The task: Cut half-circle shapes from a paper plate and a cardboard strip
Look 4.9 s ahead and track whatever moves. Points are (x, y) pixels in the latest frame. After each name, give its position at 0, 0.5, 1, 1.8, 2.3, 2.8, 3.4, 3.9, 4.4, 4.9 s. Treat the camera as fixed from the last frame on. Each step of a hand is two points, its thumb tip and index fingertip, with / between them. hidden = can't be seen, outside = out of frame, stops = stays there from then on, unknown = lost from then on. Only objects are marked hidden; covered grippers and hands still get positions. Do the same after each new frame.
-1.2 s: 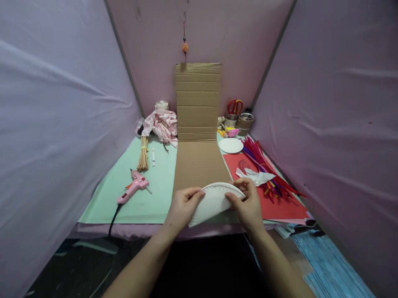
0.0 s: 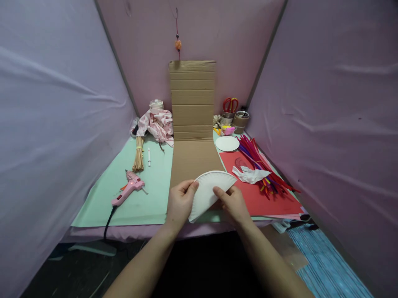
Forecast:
folded white paper plate: (209, 192) (210, 190) (209, 172) (204, 161) (201, 166) (207, 172) (214, 182) (213, 191) (216, 196) (213, 198)
left hand: (198, 182)/(200, 185) (199, 180)/(201, 183) (195, 166)/(199, 168) (193, 155)/(195, 157) (192, 160)/(193, 164) (192, 167)/(195, 170) (204, 174)/(206, 173) (206, 176)/(209, 178) (213, 183)/(218, 181) (209, 181)/(213, 183)
right hand: (215, 184)/(213, 182) (212, 183)/(212, 183) (201, 188)/(200, 189) (199, 181)/(199, 180) (198, 184)/(198, 182) (203, 180)/(203, 179) (219, 176)/(217, 178) (223, 179)/(219, 178) (225, 181)/(221, 181) (230, 178)/(225, 182)

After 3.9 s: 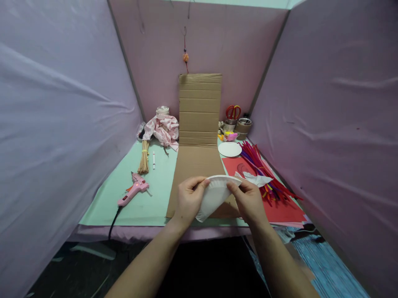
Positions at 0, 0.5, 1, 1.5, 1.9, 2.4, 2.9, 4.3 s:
folded white paper plate: (215, 195) (218, 199) (216, 201) (215, 197) (211, 194) (207, 191) (205, 185) (204, 175)
left hand: (209, 180)/(212, 181) (216, 187)/(221, 185) (212, 184)/(215, 187) (210, 182)/(212, 184) (205, 179)/(207, 181) (201, 175)/(202, 177) (195, 173)/(197, 173) (202, 177)/(203, 179)
right hand: (225, 183)/(221, 182) (227, 185)/(223, 186) (232, 182)/(227, 186) (224, 186)/(221, 191) (220, 187)/(226, 199) (216, 186)/(219, 196) (213, 186)/(213, 193) (213, 188)/(215, 195)

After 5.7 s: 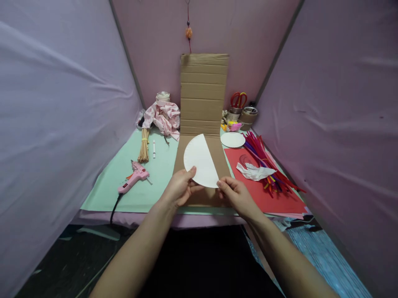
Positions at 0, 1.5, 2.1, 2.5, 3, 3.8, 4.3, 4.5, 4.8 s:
folded white paper plate: (200, 162) (212, 189) (222, 225) (202, 214) (207, 221) (218, 236) (208, 196) (203, 171) (203, 182)
left hand: (195, 167)/(201, 168) (207, 185)/(204, 191) (206, 191)/(203, 195) (189, 212)/(191, 219) (183, 220)/(196, 224) (184, 229)/(192, 227) (175, 195)/(184, 193) (178, 179)/(187, 173) (206, 215)/(202, 184)
right hand: (218, 181)/(220, 195) (216, 170)/(215, 174) (207, 194)/(214, 206) (210, 214)/(212, 222) (222, 223)/(219, 225) (279, 244)/(259, 243) (254, 202)/(242, 197) (229, 177)/(226, 178) (225, 188)/(223, 188)

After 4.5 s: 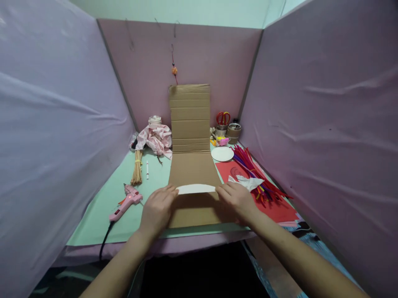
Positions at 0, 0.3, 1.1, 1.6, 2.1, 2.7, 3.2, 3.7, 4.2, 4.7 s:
folded white paper plate: (197, 189) (198, 200) (196, 204) (198, 214) (199, 217) stops
left hand: (172, 200)/(179, 193) (203, 236)/(196, 203) (205, 243)/(198, 205) (196, 231)/(191, 205) (195, 233)/(193, 210) (203, 245)/(207, 226) (208, 249)/(207, 226) (208, 246)/(208, 225) (208, 247)/(209, 225) (209, 231)/(207, 225)
right hand: (220, 192)/(218, 193) (219, 204)/(217, 204) (199, 222)/(197, 194) (205, 226)/(203, 203) (206, 230)/(203, 206) (207, 228)/(204, 208) (207, 229)/(204, 208) (239, 221)/(235, 219) (227, 230)/(219, 224) (225, 233)/(217, 225)

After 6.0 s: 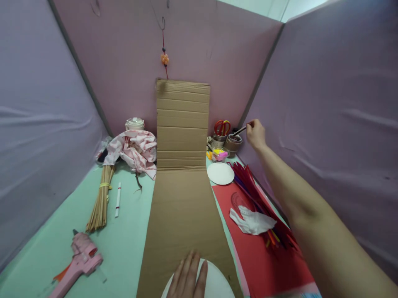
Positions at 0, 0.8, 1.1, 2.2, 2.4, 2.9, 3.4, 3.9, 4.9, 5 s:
folded white paper plate: (202, 286) (202, 286) (202, 286) (205, 294) (205, 296) (211, 296) (213, 283) (205, 280) stops
black and silver utility knife: (240, 130) (212, 266) (202, 252) outside outside outside outside outside outside outside
left hand: (197, 283)/(206, 264) (199, 295)/(205, 290) (196, 289)/(201, 280) outside/(215, 280) outside/(218, 284) outside/(226, 283) outside/(228, 275) (222, 297)/(228, 269) stops
right hand: (248, 125)/(246, 124) (222, 257)/(217, 239) (197, 282)/(195, 262) outside outside outside outside outside outside outside

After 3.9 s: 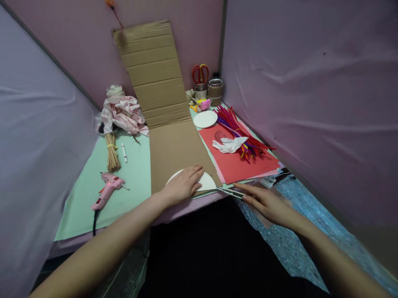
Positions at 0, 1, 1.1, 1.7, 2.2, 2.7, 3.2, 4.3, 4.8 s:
black and silver utility knife: (234, 193) (231, 197) (230, 198) (227, 201) (220, 201) (214, 201) (214, 198) (206, 203) (198, 205)
right hand: (242, 197)/(232, 188) (240, 203)/(228, 194) (239, 204)/(229, 194) (237, 207)/(225, 196) (230, 208)/(219, 197) (223, 209)/(213, 198) (222, 204)/(212, 195) (217, 209)/(206, 200) (209, 211)/(198, 202)

